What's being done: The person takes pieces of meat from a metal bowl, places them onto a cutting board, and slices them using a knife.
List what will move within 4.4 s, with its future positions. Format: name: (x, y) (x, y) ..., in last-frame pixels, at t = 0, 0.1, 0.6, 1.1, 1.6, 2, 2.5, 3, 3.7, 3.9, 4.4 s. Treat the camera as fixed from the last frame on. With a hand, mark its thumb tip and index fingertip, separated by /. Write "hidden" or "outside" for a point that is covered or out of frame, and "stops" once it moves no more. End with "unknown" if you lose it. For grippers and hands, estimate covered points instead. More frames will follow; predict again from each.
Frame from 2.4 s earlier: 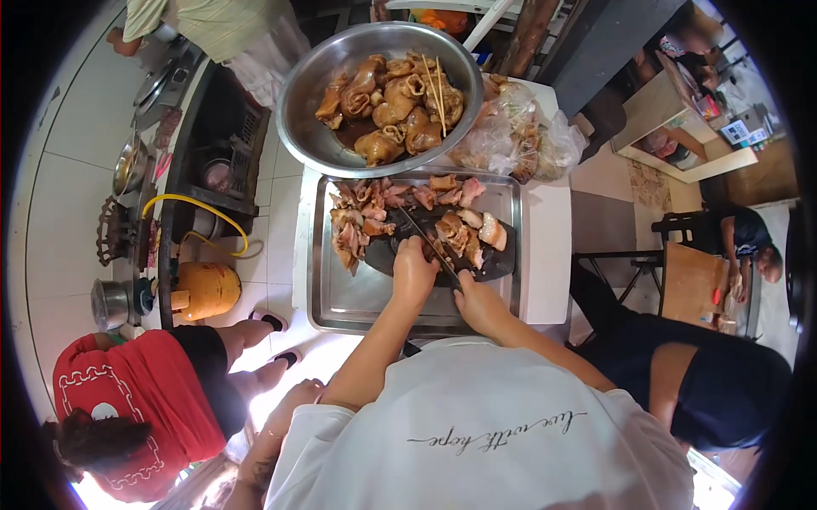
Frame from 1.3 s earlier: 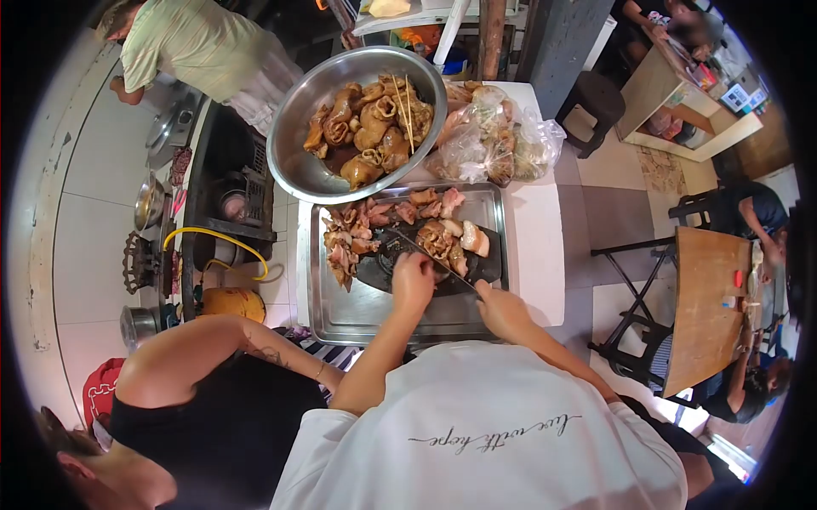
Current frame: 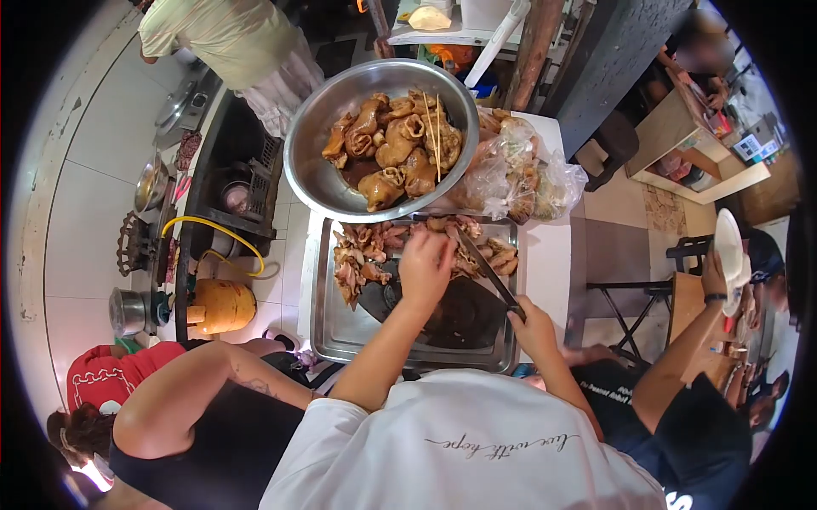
kitchen knife with black handle: (490, 273) (490, 271) (479, 283) (492, 276) (457, 307) (448, 310) (432, 288) (453, 309) (442, 307) (433, 299) (453, 316)
brown piece of cooked meat: (419, 173) (419, 173) (418, 179) (424, 266) (428, 304) (437, 298) (438, 291) (434, 300) (432, 301) (431, 301) (426, 308)
left hand: (456, 251)/(445, 243) (432, 203)/(424, 194) (418, 174)/(409, 176) (414, 279)/(423, 252) (424, 315)/(411, 301) (423, 303)/(425, 295) (420, 299)/(421, 290) (428, 311)/(423, 295) (423, 305)/(421, 297) (423, 304)/(422, 299) (422, 309)/(415, 296)
right hand: (510, 315)/(515, 302) (508, 317)/(514, 303) (500, 322)/(505, 305) (504, 328)/(509, 314) (483, 348)/(487, 330) (491, 351)/(496, 341) (464, 328)/(469, 319) (485, 358)/(490, 340) (473, 355)/(479, 344) (463, 345)/(469, 337) (483, 358)/(488, 348)

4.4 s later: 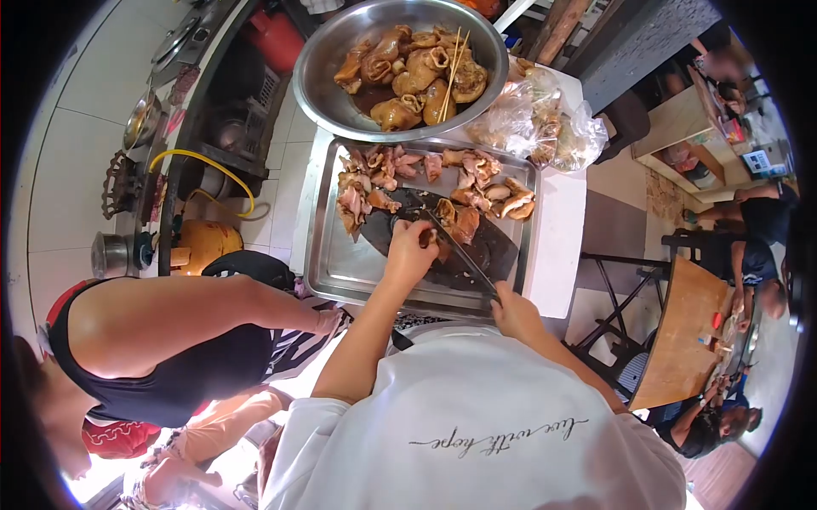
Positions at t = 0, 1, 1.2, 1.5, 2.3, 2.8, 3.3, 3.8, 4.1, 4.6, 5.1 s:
kitchen knife with black handle: (463, 255) (453, 257) (451, 256) (432, 239) (510, 222) (500, 233) (492, 231) (463, 244) stops
left hand: (432, 243)/(426, 228) (429, 250)/(422, 241) (429, 250)/(421, 242) (429, 253)/(423, 246) (436, 201)/(432, 191) (432, 223)/(432, 198) (440, 225)/(445, 215) (448, 244)/(450, 220) (442, 241)/(446, 222) (445, 240)/(437, 222) (445, 244)/(439, 233)
right hand: (493, 303)/(499, 293) (484, 310)/(490, 295) (484, 310)/(490, 297) (462, 289)/(469, 279) (516, 280)/(525, 267) (508, 287)/(516, 274) (502, 289)/(511, 274) (486, 302)/(494, 287) (478, 301)/(488, 292) (480, 296)/(488, 287) (492, 293)/(494, 276)

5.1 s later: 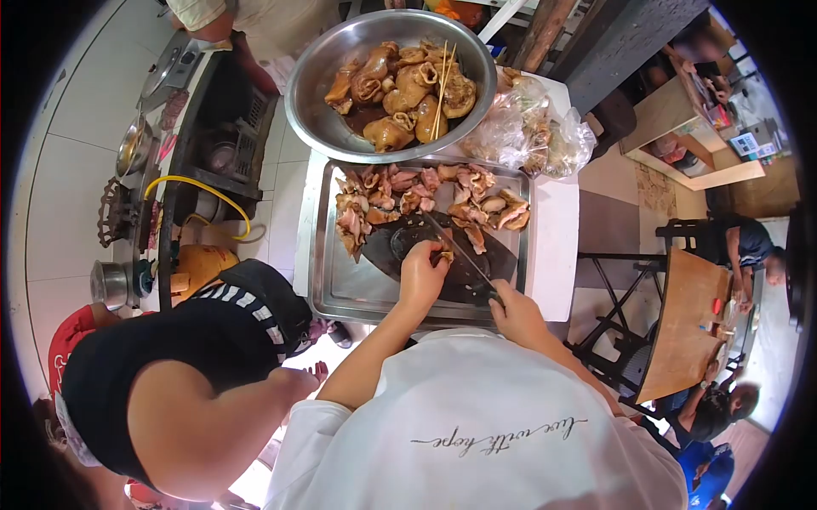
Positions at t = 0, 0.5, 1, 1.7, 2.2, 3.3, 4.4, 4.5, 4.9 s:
kitchen knife with black handle: (461, 252) (451, 246) (472, 258) (489, 235) (490, 238) (481, 248) (446, 250) (441, 245) (465, 266)
rolled golden-brown piece of cooked meat: (389, 131) (389, 131) (389, 131) (391, 129) (367, 108) (440, 241) stops
left hand: (445, 259)/(439, 249) (448, 258)/(445, 248) (432, 235)/(425, 219) (395, 131)/(388, 118) (377, 120)/(371, 101) (442, 265)/(438, 237) (433, 253)/(425, 246) (433, 255)/(426, 247) (429, 257)/(418, 253)
right hand: (494, 304)/(495, 286) (476, 288)/(481, 282) (511, 305)/(514, 297) (508, 284)/(514, 266) (507, 288)/(511, 272) (503, 302)/(508, 287) (477, 294)/(489, 288) (466, 288)/(478, 282) (497, 308)/(507, 300)

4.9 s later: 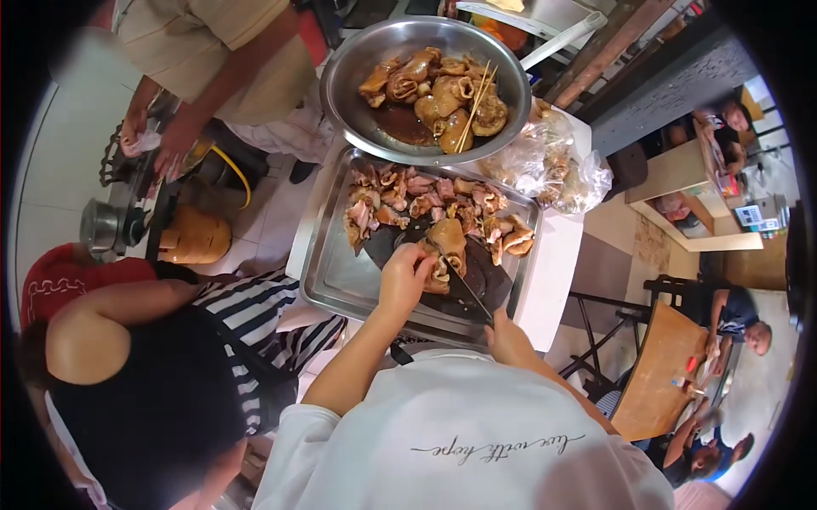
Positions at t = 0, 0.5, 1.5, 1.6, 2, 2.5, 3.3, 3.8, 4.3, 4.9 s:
kitchen knife with black handle: (462, 280) (471, 262) (465, 275) (463, 271) (438, 251) (464, 273) (451, 263) (479, 274) (450, 273) (462, 279)
rolled golden-brown piece of cooked meat: (443, 255) (433, 262) (445, 270) (444, 269) (443, 264) (444, 270) (445, 273) (435, 270) stops
left hand: (431, 265)/(421, 259) (439, 277)/(426, 253) (430, 261)/(426, 252) (431, 260)/(427, 251) (428, 257)/(427, 247) (426, 260)/(422, 255) (428, 259)/(422, 257) (421, 275)/(411, 280) (429, 275)/(423, 266) (429, 285)/(419, 288)
right hand: (485, 327)/(497, 322) (503, 304)/(512, 297) (502, 318)/(512, 312) (500, 316)/(510, 311) (476, 290)/(483, 286) (501, 316)/(511, 309) (481, 307)/(489, 296) (506, 319)/(515, 311) (480, 315)/(489, 309) (497, 324)/(506, 316)

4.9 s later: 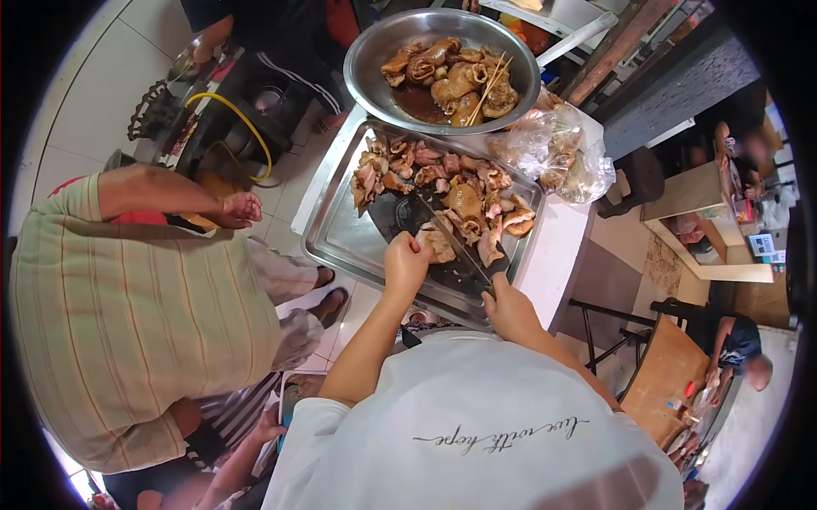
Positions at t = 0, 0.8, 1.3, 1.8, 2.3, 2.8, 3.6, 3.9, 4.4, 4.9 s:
kitchen knife with black handle: (457, 245) (455, 242) (444, 244) (456, 239) (445, 255) (428, 233) (501, 225) (518, 242) (520, 253) (513, 249)
rolled golden-brown piece of cooked meat: (435, 244) (424, 234) (428, 236) (414, 238) (422, 240) (425, 237) (419, 213) (421, 210) (404, 219) hidden
left hand: (424, 249)/(414, 252) (416, 239)/(407, 228) (424, 241)/(419, 235) (412, 236)/(406, 234) (422, 248)/(413, 233) (423, 247)/(416, 234) (411, 225)/(411, 205) (419, 222)/(419, 205) (468, 243)/(475, 221) (439, 244)/(434, 236)
right hand: (487, 295)/(498, 288) (481, 294)/(492, 286) (469, 292)/(481, 287) (484, 289)/(497, 283) (476, 298)/(488, 292) (457, 277)/(469, 270) (514, 280)/(524, 275) (524, 291)/(535, 288) (523, 305)/(533, 302) (517, 298)/(527, 295)

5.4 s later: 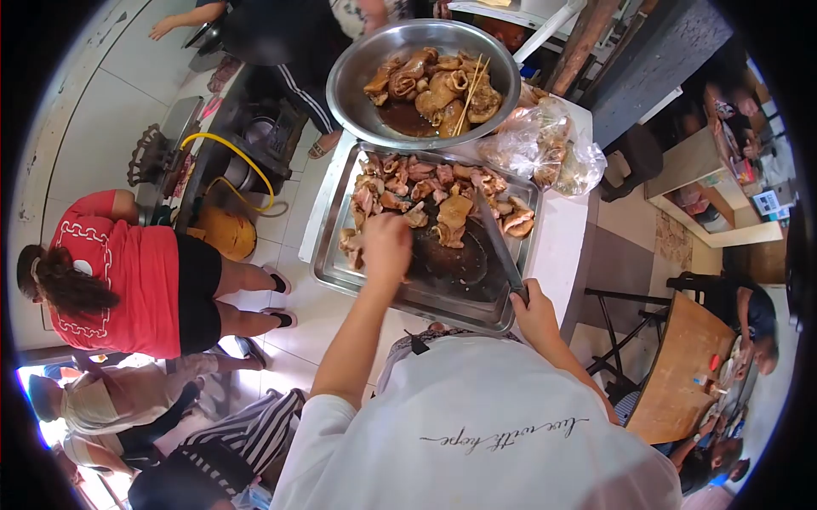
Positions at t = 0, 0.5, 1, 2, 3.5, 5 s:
kitchen knife with black handle: (500, 247) (497, 255) (477, 252) (462, 251) (435, 242) (499, 226)
left hand: (407, 230)/(404, 222) (448, 262)/(453, 234) (451, 260)/(451, 236) (449, 261)/(446, 242) (438, 259)/(430, 250) (440, 97)/(434, 88)
right hand: (512, 296)/(521, 289) (514, 304)/(522, 293) (502, 298)/(513, 290) (490, 299)/(500, 293) (464, 283)/(474, 276) (520, 275)/(528, 267)

